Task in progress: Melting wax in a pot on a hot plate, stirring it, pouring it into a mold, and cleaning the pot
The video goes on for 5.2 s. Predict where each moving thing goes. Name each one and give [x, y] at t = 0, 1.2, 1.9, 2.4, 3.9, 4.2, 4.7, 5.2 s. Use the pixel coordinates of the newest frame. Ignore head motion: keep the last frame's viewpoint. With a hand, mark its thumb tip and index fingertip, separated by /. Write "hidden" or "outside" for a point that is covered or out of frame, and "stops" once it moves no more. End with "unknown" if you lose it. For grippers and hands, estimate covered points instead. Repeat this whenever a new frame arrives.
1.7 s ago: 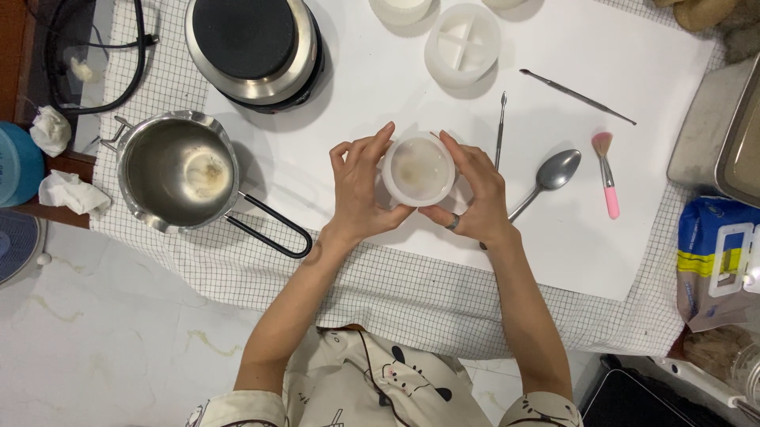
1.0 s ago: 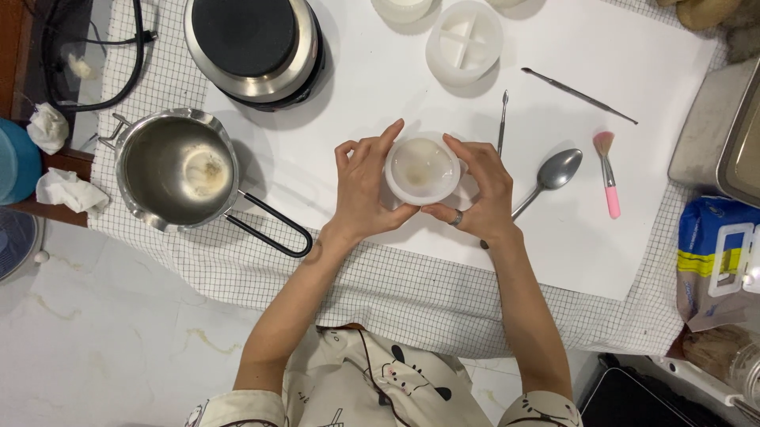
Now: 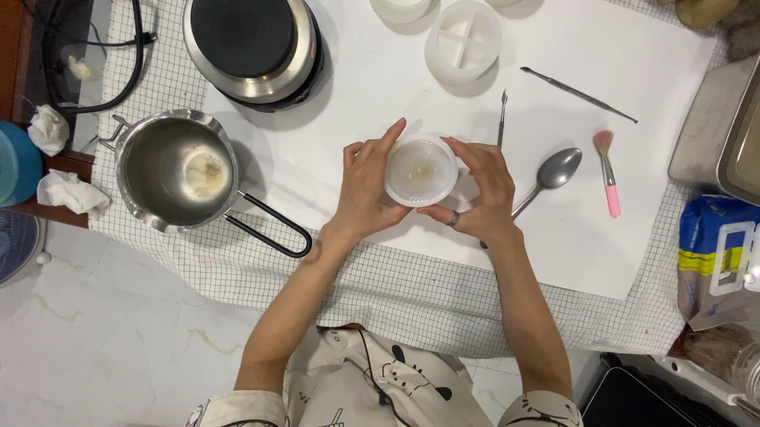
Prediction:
left hand: [420, 197]/[402, 121] [409, 186]/[394, 127] [415, 190]/[396, 126] [422, 193]/[396, 120] [415, 193]/[396, 127] [419, 193]/[395, 126] [425, 195]/[396, 121] [425, 197]/[397, 122]

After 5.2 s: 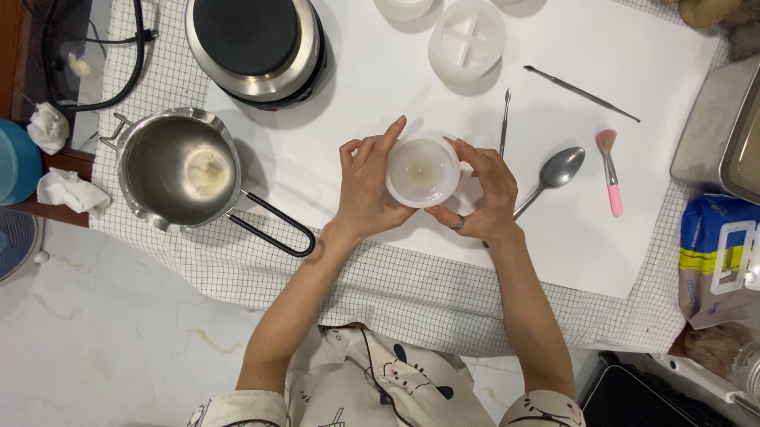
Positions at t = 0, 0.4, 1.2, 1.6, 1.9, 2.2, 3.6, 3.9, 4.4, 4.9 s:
left hand: [428, 196]/[402, 120] [423, 195]/[401, 125] [425, 192]/[399, 117] [414, 189]/[397, 114] [416, 193]/[399, 116] stops

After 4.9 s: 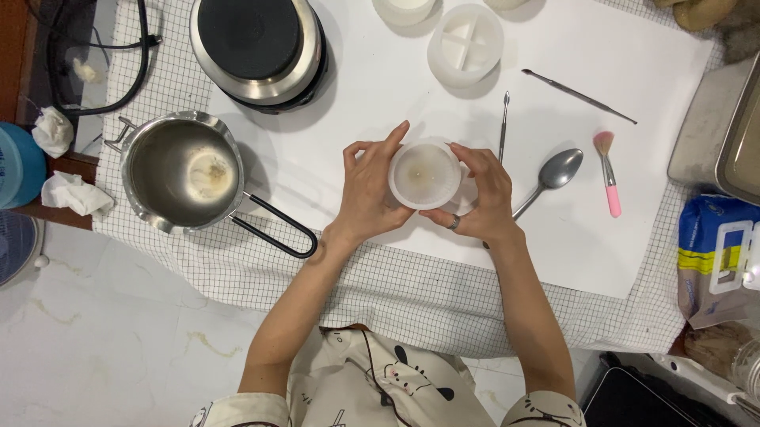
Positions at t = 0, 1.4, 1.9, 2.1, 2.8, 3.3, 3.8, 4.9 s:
left hand: [420, 196]/[402, 124] [415, 195]/[407, 128] [429, 200]/[416, 137] [429, 201]/[417, 138] [429, 204]/[417, 140] [428, 206]/[419, 141] [426, 211]/[424, 138] [428, 202]/[422, 141]
right hand: [420, 210]/[455, 144] [410, 210]/[443, 134] [411, 216]/[441, 138] [411, 217]/[441, 140] [413, 217]/[441, 143] [413, 217]/[445, 141] [415, 221]/[451, 144] [413, 220]/[450, 148]

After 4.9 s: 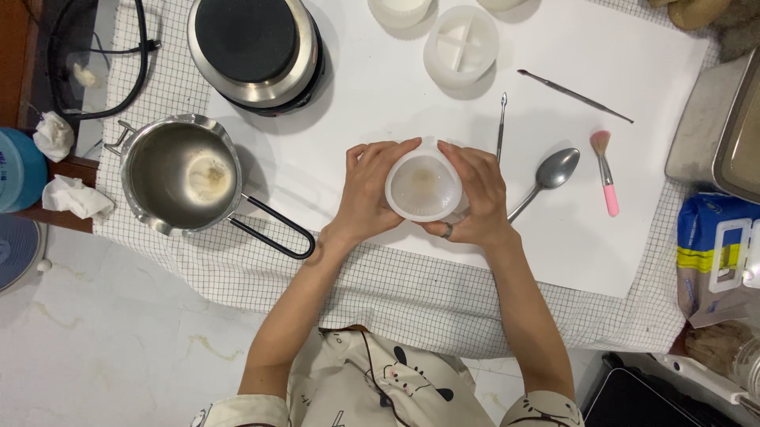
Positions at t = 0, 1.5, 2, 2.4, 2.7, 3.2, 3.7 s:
left hand: [425, 203]/[418, 142] [420, 205]/[413, 138] [423, 208]/[414, 136] [422, 209]/[412, 136] [418, 202]/[411, 138] [421, 201]/[409, 139] [422, 207]/[400, 128]
right hand: [409, 221]/[446, 149] [412, 224]/[440, 145] [413, 227]/[440, 149] [412, 227]/[439, 152] [411, 224]/[440, 153] [412, 225]/[441, 152] [424, 230]/[442, 145]

